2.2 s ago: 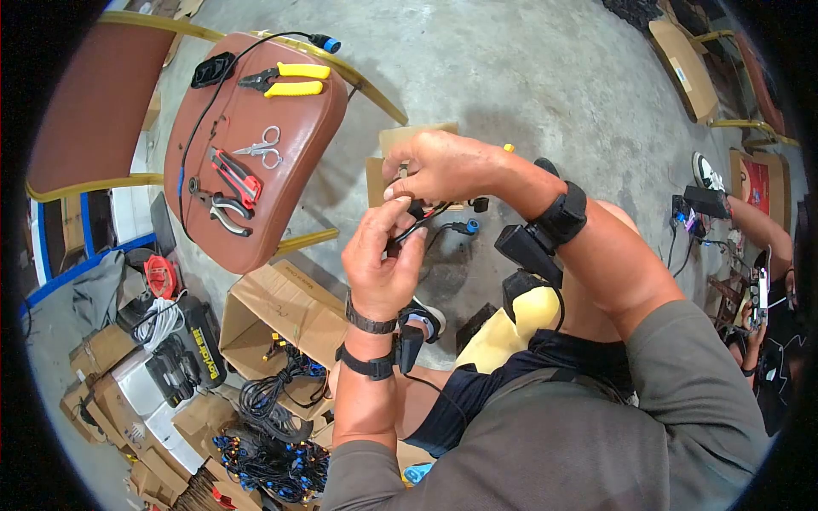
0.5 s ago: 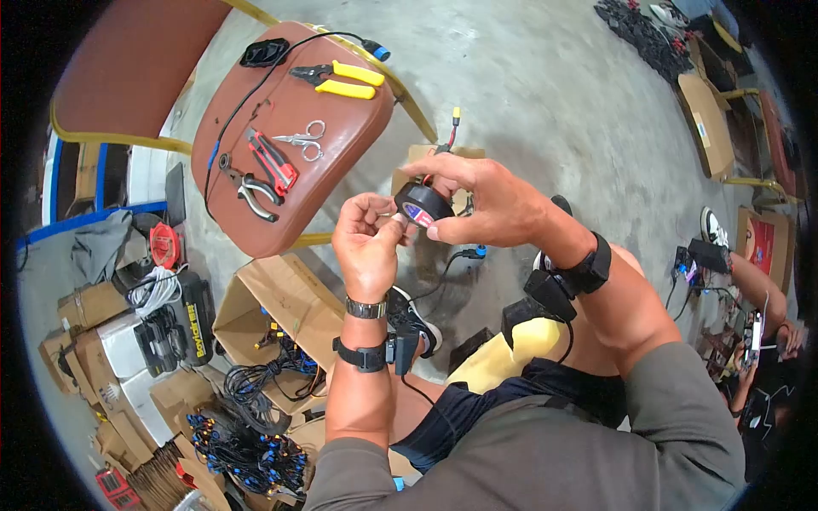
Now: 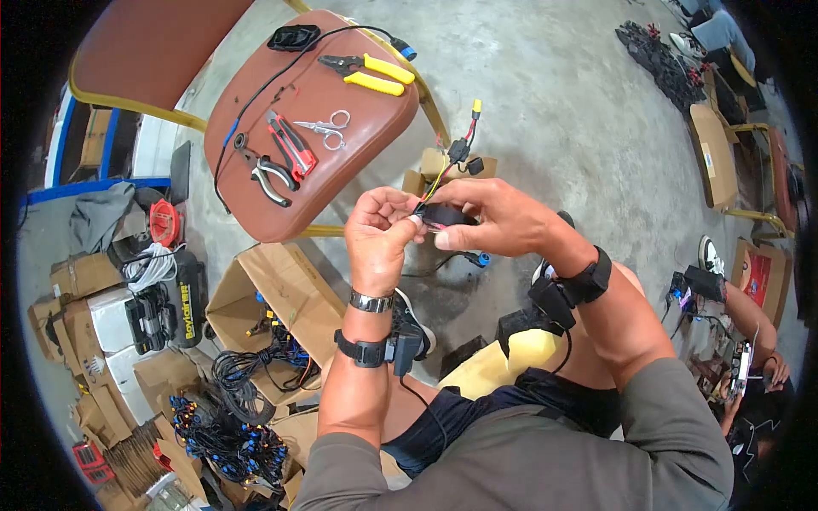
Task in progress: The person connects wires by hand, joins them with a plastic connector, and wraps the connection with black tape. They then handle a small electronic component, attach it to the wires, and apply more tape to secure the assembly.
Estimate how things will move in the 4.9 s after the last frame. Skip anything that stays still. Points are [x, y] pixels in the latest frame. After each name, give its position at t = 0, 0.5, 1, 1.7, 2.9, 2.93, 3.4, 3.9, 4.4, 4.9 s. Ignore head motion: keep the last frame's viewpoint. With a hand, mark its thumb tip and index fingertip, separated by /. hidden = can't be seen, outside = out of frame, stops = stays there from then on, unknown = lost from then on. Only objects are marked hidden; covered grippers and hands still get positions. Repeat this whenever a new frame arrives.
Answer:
black electrical tape roll: [446, 218] [453, 210] [448, 209] [458, 254] [451, 194] [451, 191] [452, 182] [448, 198] [465, 234] [471, 242]
wire harness with yellow and blue connectors: [421, 207] [433, 213] [421, 214] [454, 236] [464, 236] [465, 235] [457, 229] [438, 229] [439, 211] [438, 220]
left hand: [414, 219]/[403, 194] [425, 227]/[416, 203] [424, 222]/[415, 208] [448, 241]/[453, 225] [455, 243]/[459, 220] [455, 243]/[458, 218] [450, 238]/[435, 215] [427, 222]/[412, 200] [431, 221]/[413, 188] [435, 232]/[429, 198]
right hand: [445, 233]/[443, 219] [443, 214]/[440, 209] [432, 219]/[436, 206] [458, 211]/[456, 211] [452, 201]/[444, 179] [452, 200]/[444, 177] [457, 209]/[443, 162] [465, 225]/[440, 168] [450, 193]/[460, 220] [445, 225]/[452, 221]

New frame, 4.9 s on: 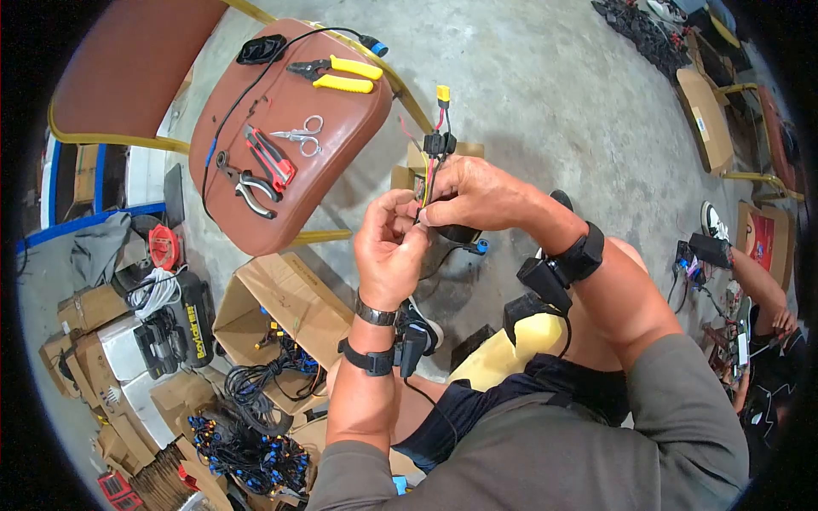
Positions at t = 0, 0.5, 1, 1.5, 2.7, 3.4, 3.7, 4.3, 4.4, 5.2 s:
black electrical tape roll: [458, 233] [453, 224] [437, 235] [442, 238] [427, 182] [422, 192] [422, 201] [439, 223] [436, 224] [424, 229]
left hand: [419, 227]/[408, 193] [419, 227]/[405, 196] [421, 226]/[411, 194] [424, 229]/[420, 202] [431, 227]/[420, 202] [408, 217]/[394, 193] [399, 217]/[380, 177] [411, 220]/[395, 184] [410, 221]/[395, 188] [407, 226]/[394, 202]
right hand: [429, 219]/[436, 213] [431, 210]/[435, 204] [450, 216]/[442, 204] [439, 221]/[447, 215] [442, 192]/[425, 162] [453, 213]/[412, 159] [443, 220]/[421, 170] [412, 202]/[422, 220] [412, 203]/[416, 219] [425, 221]/[441, 224]

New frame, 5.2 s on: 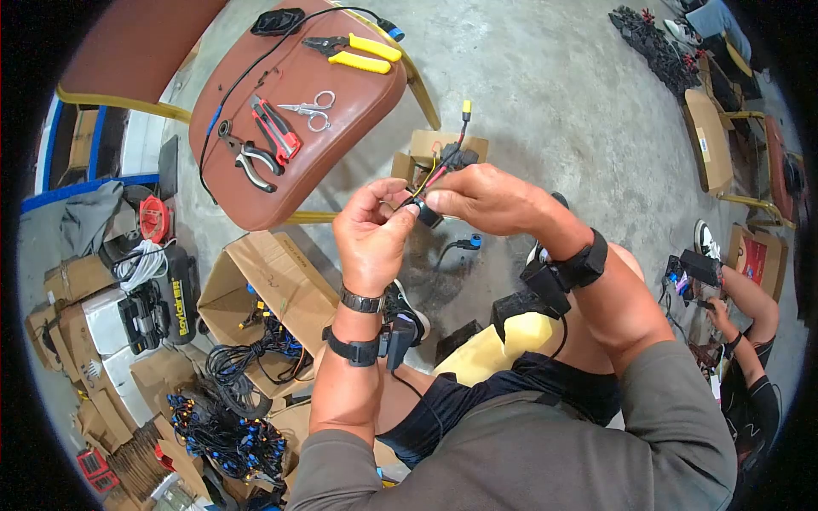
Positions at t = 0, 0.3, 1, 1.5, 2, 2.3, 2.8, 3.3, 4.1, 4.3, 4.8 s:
black electrical tape roll: [429, 215] [433, 221] [454, 207] [444, 172] [437, 174] [437, 197] [454, 223] [456, 219] [437, 223] [438, 215] [441, 196]
wire harness with yellow and blue connectors: [414, 199] [431, 210] [466, 216] [458, 210] [432, 213] [410, 206] [425, 194] [424, 197] [428, 203] [451, 211] [474, 221]
left hand: [413, 209]/[402, 184] [424, 216]/[425, 199] [453, 226]/[455, 211] [445, 220]/[434, 203] [423, 208]/[412, 192] [405, 199]/[394, 176] [420, 205]/[409, 175] [429, 211]/[416, 182] [425, 210]/[426, 196] [449, 219]/[453, 212] [468, 229]/[471, 221]
right hand: [433, 206]/[446, 211] [448, 177]/[443, 171] [449, 189]/[444, 173] [451, 182]/[439, 152] [455, 200]/[431, 147] [452, 201]/[433, 172] [432, 198]/[441, 199] [437, 201]/[445, 196] [458, 205]/[463, 203] [454, 179]/[449, 170] [443, 204]/[447, 203]

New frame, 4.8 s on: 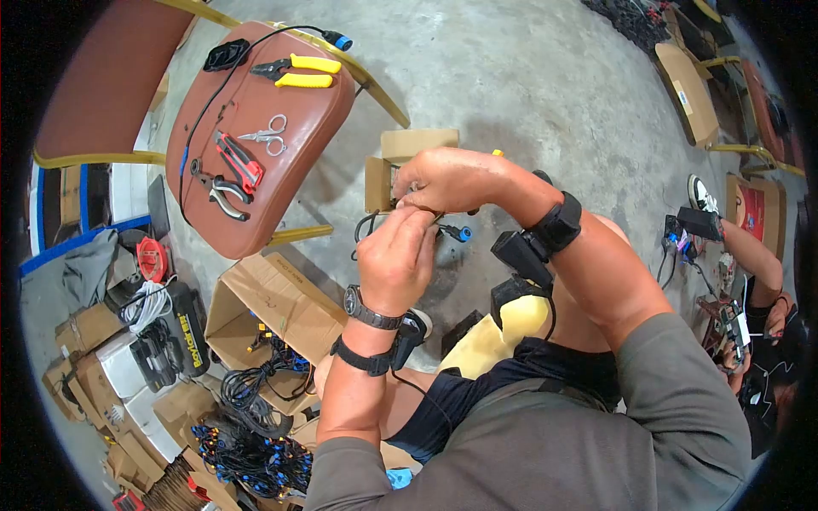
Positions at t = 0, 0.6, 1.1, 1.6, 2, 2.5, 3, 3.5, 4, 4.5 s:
black electrical tape roll: [396, 198] [395, 173] [384, 173] [384, 202] [400, 210] [395, 202] [389, 223] [396, 202] [403, 180] [392, 176]
wire harness with yellow and blue connectors: [433, 217] [414, 212] [392, 209] [362, 184] [373, 191] [368, 194] [381, 214] [432, 220] [421, 214] [403, 211]
left hand: [429, 227]/[429, 218] [408, 220]/[395, 208] [382, 205]/[371, 197] [353, 199]/[332, 176] [366, 204]/[348, 181] [367, 207]/[347, 184] [381, 217]/[378, 206] [423, 229]/[423, 218] [410, 224]/[401, 215] [398, 217]/[386, 209]
right hand: [403, 206]/[410, 202] [405, 184]/[394, 157] [416, 195]/[374, 141] [395, 204]/[382, 184] [376, 191]/[396, 202] [375, 196]/[372, 199] [396, 181]/[395, 181] [408, 200]/[415, 198] [403, 187]/[394, 164] [408, 197]/[379, 155]

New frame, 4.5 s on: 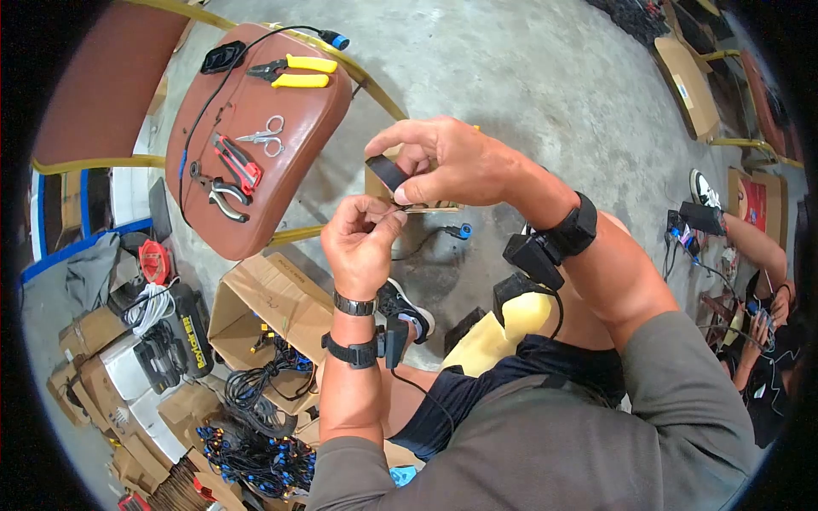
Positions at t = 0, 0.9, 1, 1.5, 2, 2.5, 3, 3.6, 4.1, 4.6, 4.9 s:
black electrical tape roll: [389, 175] [395, 206] [396, 206] [391, 205] [386, 224] [392, 204] [399, 184] [375, 190] [398, 210] [395, 208] [388, 204]
wire harness with yellow and blue connectors: [401, 210] [367, 190] [368, 187] [364, 187] [374, 214] [436, 218] [424, 213] [387, 209] [368, 195] [370, 192] [362, 192]
left hand: [397, 216]/[384, 208] [363, 204]/[344, 171] [366, 203]/[346, 172] [353, 205]/[334, 177] [378, 216]/[373, 202] [428, 230]/[428, 219] [414, 224]/[404, 213] [377, 207]/[363, 196] [369, 206]/[344, 174] [367, 208]/[343, 180] [361, 206]/[340, 184]
right hand: [405, 196]/[376, 154] [374, 190]/[381, 191] [375, 187]/[382, 188] [373, 189]/[380, 193] [392, 194]/[396, 196] [408, 204]/[410, 206] [401, 186]/[394, 165] [405, 205]/[371, 160] [382, 196]/[383, 189] [382, 191]/[385, 195] [371, 193]/[374, 194]

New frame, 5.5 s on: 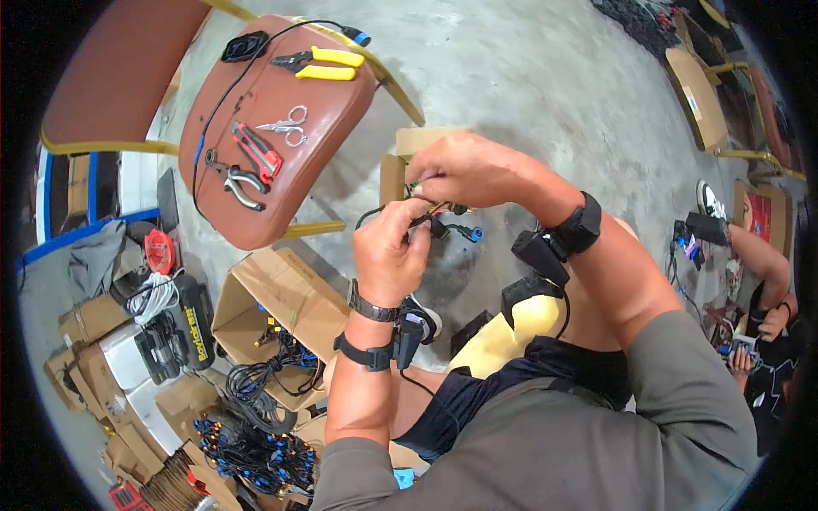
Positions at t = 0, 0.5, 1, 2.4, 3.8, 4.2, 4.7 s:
black electrical tape roll: [436, 229] [424, 203] [411, 176] [413, 200] hidden [415, 174] [407, 180]
wire harness with yellow and blue connectors: [426, 216] [452, 215] [434, 210] [393, 186] [454, 217] [435, 211] [415, 209]
left hand: [424, 223]/[424, 210] [442, 224]/[441, 209] [428, 220]/[411, 209] [388, 200]/[369, 175] [440, 225]/[442, 216] [430, 220]/[419, 210] [414, 212]/[399, 209]
right hand: [428, 187]/[421, 185] [427, 195]/[424, 184] [422, 185]/[409, 161] [402, 189]/[410, 194] [428, 194]/[418, 188] [422, 184]/[408, 166] [422, 197]/[397, 160]

